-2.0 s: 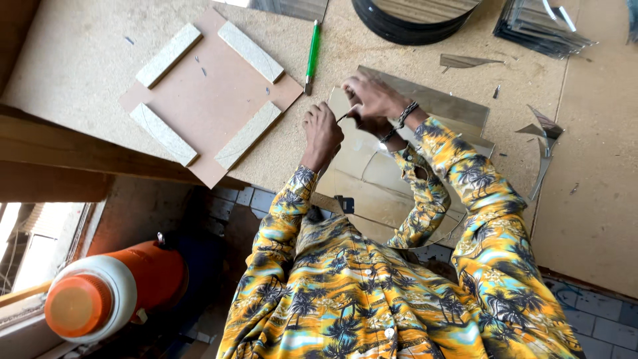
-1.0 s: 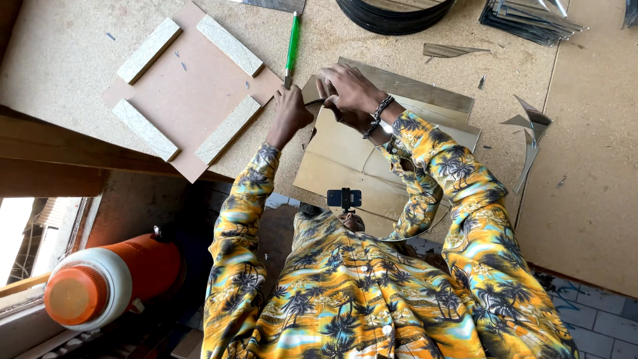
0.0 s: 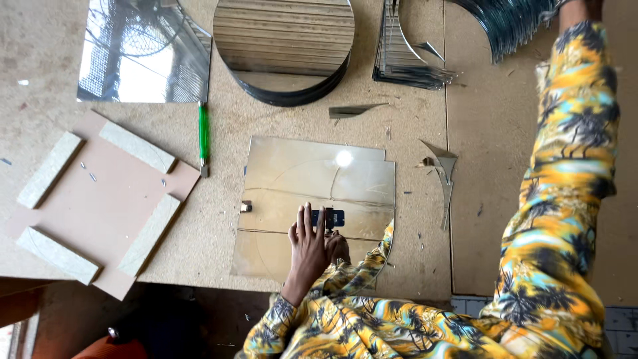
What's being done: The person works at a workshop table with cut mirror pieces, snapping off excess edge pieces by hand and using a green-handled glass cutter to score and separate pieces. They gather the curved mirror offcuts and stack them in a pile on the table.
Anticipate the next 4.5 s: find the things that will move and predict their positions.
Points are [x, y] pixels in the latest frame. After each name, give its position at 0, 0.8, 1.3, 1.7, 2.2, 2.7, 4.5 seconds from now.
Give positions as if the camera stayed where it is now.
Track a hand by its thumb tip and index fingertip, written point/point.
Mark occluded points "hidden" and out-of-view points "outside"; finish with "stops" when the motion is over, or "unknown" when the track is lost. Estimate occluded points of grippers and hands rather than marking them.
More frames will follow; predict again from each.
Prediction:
round-cut mirror: [315, 221] [313, 222] [318, 231] [307, 268] [309, 285] [309, 322] [304, 233]
left hand: [338, 237]/[321, 208] [331, 240]/[317, 205] [326, 270]/[322, 222] [279, 297]/[311, 261] [308, 262]/[330, 250] [327, 238]/[347, 225] [304, 229]/[299, 205]

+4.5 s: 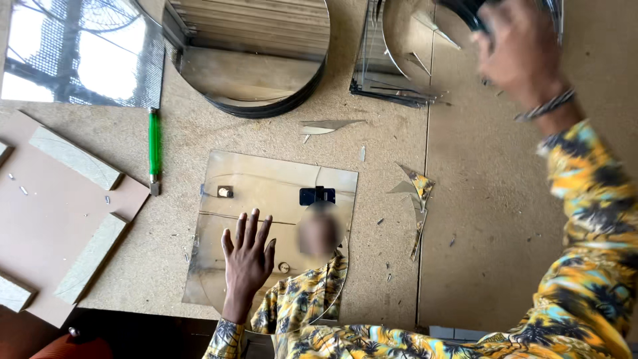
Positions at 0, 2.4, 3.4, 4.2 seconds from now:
round-cut mirror: [272, 244] [346, 219] [346, 219] [233, 301]
left hand: [273, 240]/[268, 215] outside [427, 63]/[436, 9] [213, 282]/[194, 279]
right hand: [483, 35]/[488, 19] outside [547, 63]/[590, 19] [282, 321]/[289, 270]

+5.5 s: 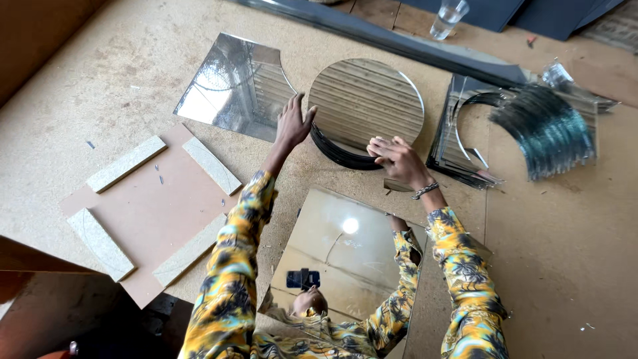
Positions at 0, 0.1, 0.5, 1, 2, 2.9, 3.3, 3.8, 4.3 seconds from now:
round-cut mirror: [366, 106] [365, 105] [368, 110] [382, 127] stops
round-cut mirror: [344, 274] [344, 274] [344, 274] [344, 274] [346, 295] [344, 293] [347, 284] [352, 274] [361, 266]
curved mirror offcut: hidden hidden hidden hidden hidden hidden hidden [269, 305] [291, 289]
left hand: [323, 95]/[304, 80] [327, 92]/[307, 71] [301, 81]/[312, 64] unknown
right hand: [372, 155]/[366, 142] [377, 147]/[373, 135] [410, 111]/[426, 99] [418, 154]/[426, 144] outside outside outside outside outside

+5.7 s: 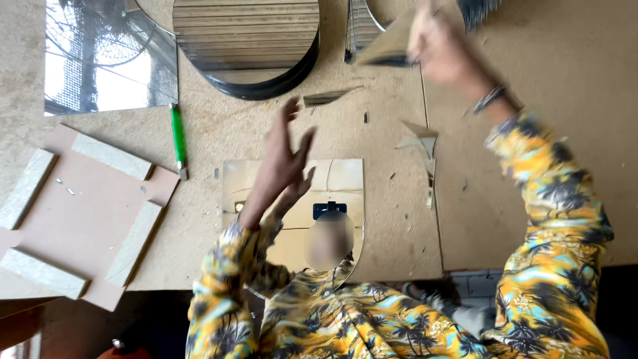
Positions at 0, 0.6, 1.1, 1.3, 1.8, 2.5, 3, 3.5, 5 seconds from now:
round-cut mirror: [294, 224] [295, 229] [292, 225] [289, 229] [293, 239] [287, 263] [262, 325] [287, 289] [248, 286]
left hand: [316, 133]/[295, 102] [237, 215]/[214, 215] [249, 200]/[214, 195] [250, 201]/[211, 195] [261, 193]/[228, 175] [286, 333]/[305, 325] outside [192, 315]/[175, 305] [200, 310]/[207, 310]

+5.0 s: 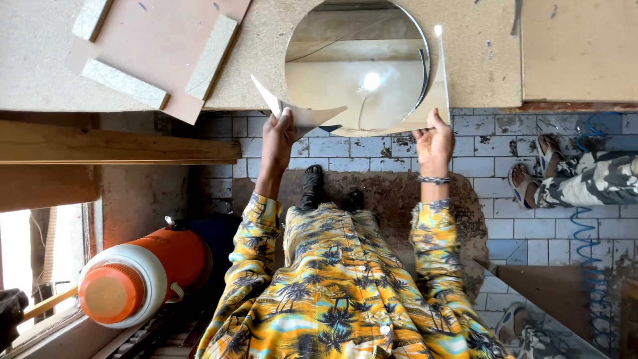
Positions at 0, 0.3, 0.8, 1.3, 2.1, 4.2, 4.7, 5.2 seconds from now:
curved mirror offcut: [296, 115] [307, 117] [327, 85] [390, 79] outside hidden hidden hidden
curved mirror offcut: [431, 105] [445, 88] [482, 38] outside outside hidden hidden hidden
left hand: [286, 111]/[291, 113] [295, 113]/[300, 117] [322, 77]/[325, 90] [371, 44]/[387, 53] outside outside outside outside
right hand: [436, 109]/[430, 104] [451, 87]/[441, 86] [507, 33]/[515, 37] [386, 59]/[370, 36] outside [504, 99]/[521, 92] [629, 3]/[602, 24] [537, 52]/[547, 46]

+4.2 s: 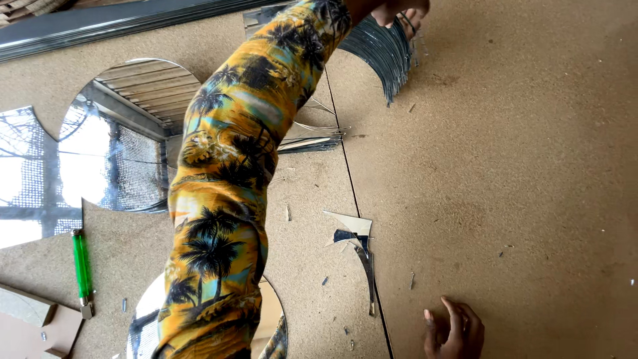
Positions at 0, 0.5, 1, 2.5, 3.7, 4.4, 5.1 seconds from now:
round-cut mirror: [204, 334] [204, 334] [204, 334] [238, 318] [115, 132] [135, 140] [135, 140]
left hand: [426, 26]/[434, 20] [402, 28]/[428, 9] [397, 13]/[423, 0] [257, 358]/[253, 343] [143, 210]/[131, 172] [275, 304]/[284, 299] [279, 291]/[288, 287]
right hand: [427, 315]/[445, 301] [513, 252]/[498, 256] [433, 300]/[441, 295] outside [204, 120]/[238, 128] [272, 81]/[282, 76] [271, 90]/[282, 86]

